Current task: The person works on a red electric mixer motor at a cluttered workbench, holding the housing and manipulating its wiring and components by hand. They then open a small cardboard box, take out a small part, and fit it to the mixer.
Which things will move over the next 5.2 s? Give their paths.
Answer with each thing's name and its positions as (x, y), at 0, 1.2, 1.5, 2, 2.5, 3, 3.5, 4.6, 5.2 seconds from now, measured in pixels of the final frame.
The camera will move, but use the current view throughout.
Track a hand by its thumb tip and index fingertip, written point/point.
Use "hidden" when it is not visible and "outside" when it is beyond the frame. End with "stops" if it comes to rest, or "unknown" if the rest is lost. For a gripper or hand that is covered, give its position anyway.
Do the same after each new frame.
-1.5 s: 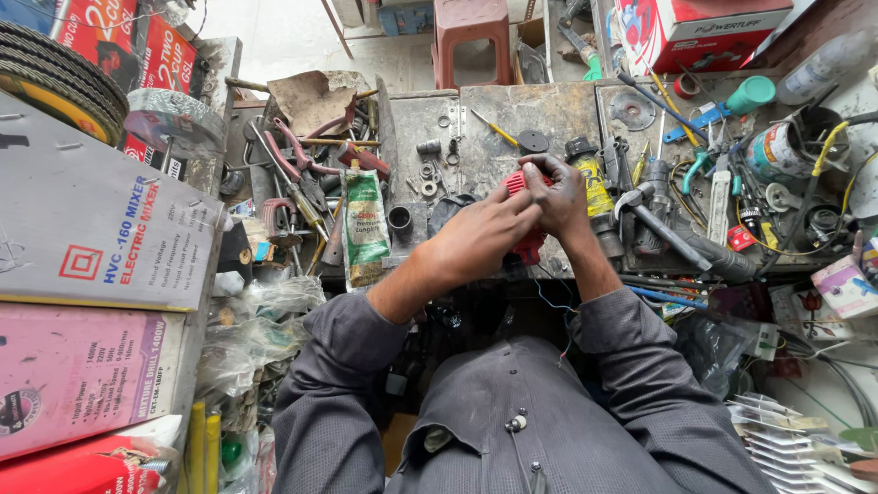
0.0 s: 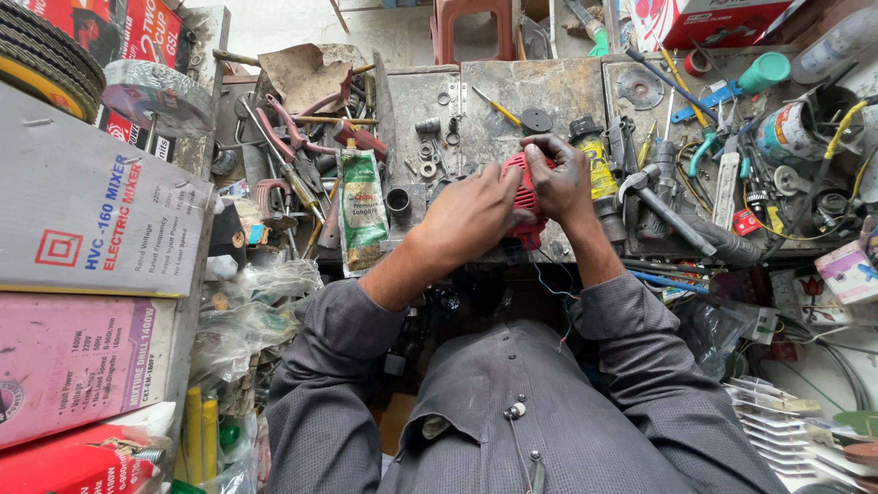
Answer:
left hand: (521, 219)/(508, 180) (508, 228)/(523, 214) (504, 216)/(510, 192) (497, 209)/(506, 193) (499, 210)/(487, 198) (487, 214)/(496, 192) (499, 213)/(508, 196) (501, 216)/(516, 200) (495, 215)/(515, 193)

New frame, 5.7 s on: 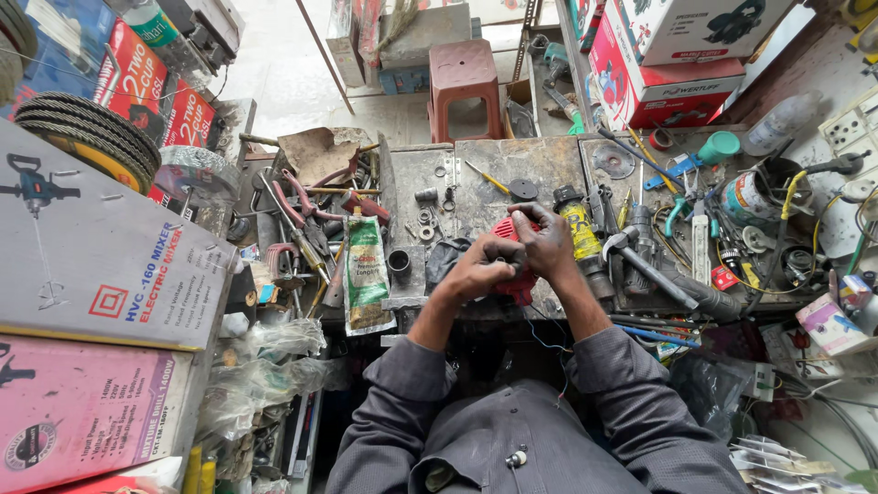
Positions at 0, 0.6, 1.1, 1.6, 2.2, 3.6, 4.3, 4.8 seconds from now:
red mixer motor housing with wires: (513, 258) (510, 256) (511, 258) (508, 255) (511, 256) (512, 251) (503, 268) (490, 266)
black-handled screwdriver: hidden hidden hidden hidden (478, 263) (557, 243) (568, 206) (524, 199)
left hand: (507, 275)/(504, 273) (505, 267)/(500, 274) (516, 247)/(511, 269) (495, 251)/(505, 265) (489, 256)/(492, 255) (581, 246)/(579, 234) (515, 228)/(505, 226) (495, 225)/(486, 225)
right hand: (517, 214)/(512, 210) (517, 213)/(512, 209) (516, 216)/(511, 212) (515, 219)/(510, 214) (518, 222)/(513, 216) (562, 267)/(581, 220) (562, 211)/(601, 167) (519, 204)/(537, 155)

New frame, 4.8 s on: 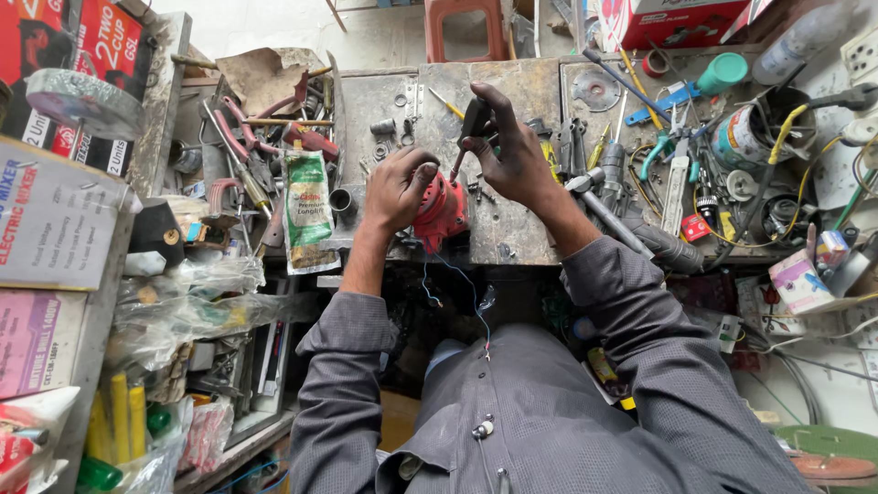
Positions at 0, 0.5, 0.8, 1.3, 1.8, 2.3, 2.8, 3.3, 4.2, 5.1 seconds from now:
red mixer motor housing with wires: (438, 209) (450, 208) (451, 208) stops
left hand: (435, 164)/(434, 163) (466, 166)/(456, 163) (472, 166)/(456, 162) (478, 165)/(447, 142) (480, 166)/(447, 143) (479, 165)/(448, 139) stops
right hand: (466, 141)/(479, 82) (470, 154)/(462, 107) (479, 131)/(469, 110) (474, 123)/(464, 98) (463, 134)/(448, 114) (460, 134)/(453, 105) (459, 134)/(452, 113) (464, 125)/(450, 109) (476, 133)/(461, 119) (468, 131)/(456, 113)

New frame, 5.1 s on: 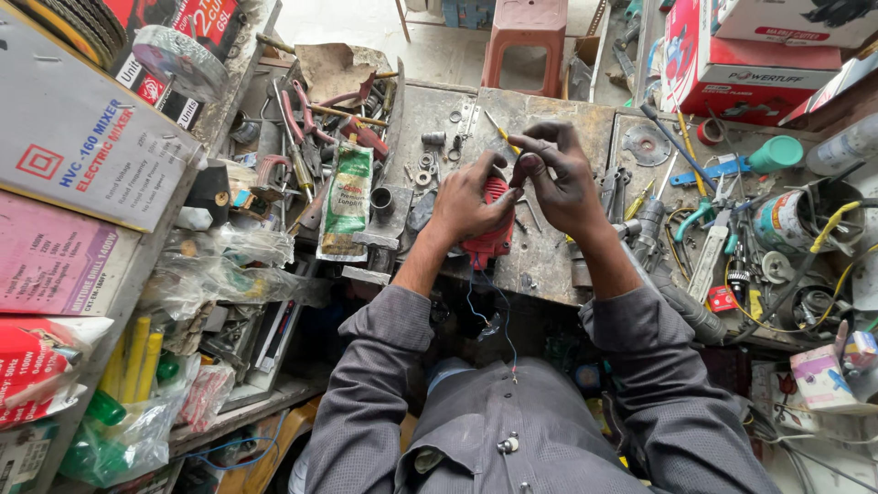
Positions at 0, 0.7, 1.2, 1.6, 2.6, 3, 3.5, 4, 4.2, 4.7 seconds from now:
right hand: (521, 158)/(513, 139) (514, 176)/(514, 144) (512, 171)/(515, 145) (510, 168)/(511, 145) (523, 166)/(513, 141) (523, 168)/(512, 147) (521, 169)/(510, 148) (518, 173)/(510, 149) (516, 169)/(515, 144) (526, 169)/(520, 139)

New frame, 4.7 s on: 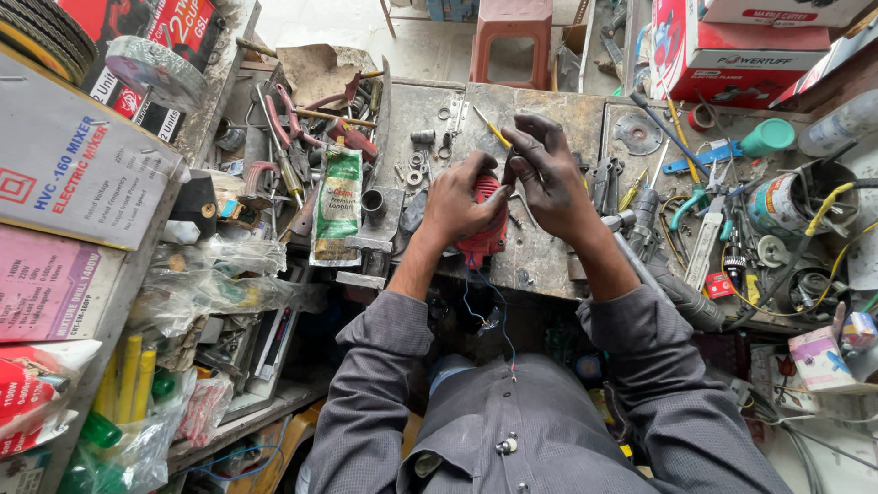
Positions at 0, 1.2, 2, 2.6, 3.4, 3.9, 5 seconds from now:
black-handled screwdriver: (510, 167) (509, 170) (509, 170) (510, 167) (510, 168) (515, 165) (530, 166)
right hand: (516, 165)/(509, 135) (515, 171)/(501, 144) (514, 167)/(501, 140) (508, 173)/(499, 146) (503, 174)/(500, 155) (511, 172)/(502, 154) (521, 165)/(527, 141)

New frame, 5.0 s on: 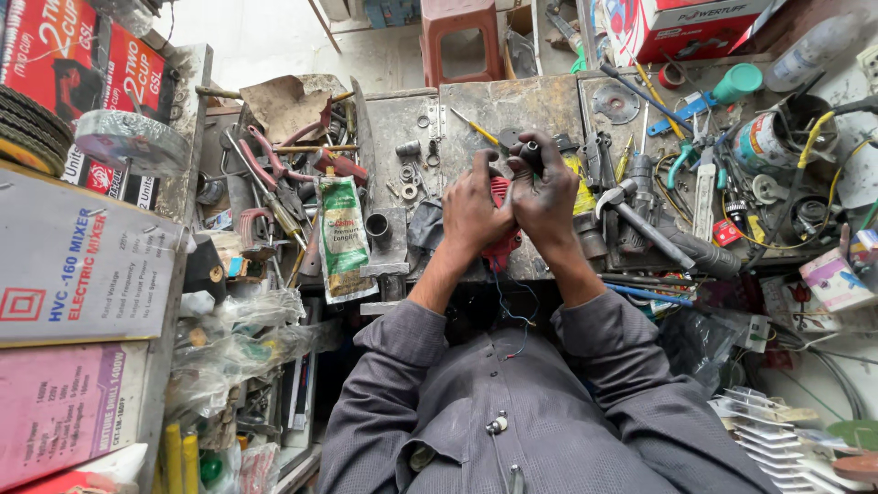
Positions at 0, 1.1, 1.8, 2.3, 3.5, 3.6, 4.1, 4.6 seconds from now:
black-handled screwdriver: (531, 158) (520, 157) (588, 158) (564, 228) (555, 232) stops
long metal screw: hidden hidden hidden hidden (559, 228) (553, 232) (535, 227) (536, 232)
left hand: (515, 185)/(491, 151) (526, 183)/(495, 144) outside outside/(421, 488) (544, 185)/(520, 189) (541, 186)/(521, 185) stops
right hand: (519, 158)/(523, 134) (523, 169)/(523, 137) (607, 162)/(629, 154) (564, 253)/(572, 248) (572, 231)/(562, 224) (569, 232)/(562, 224) (561, 230)/(544, 217) (570, 231)/(542, 219)

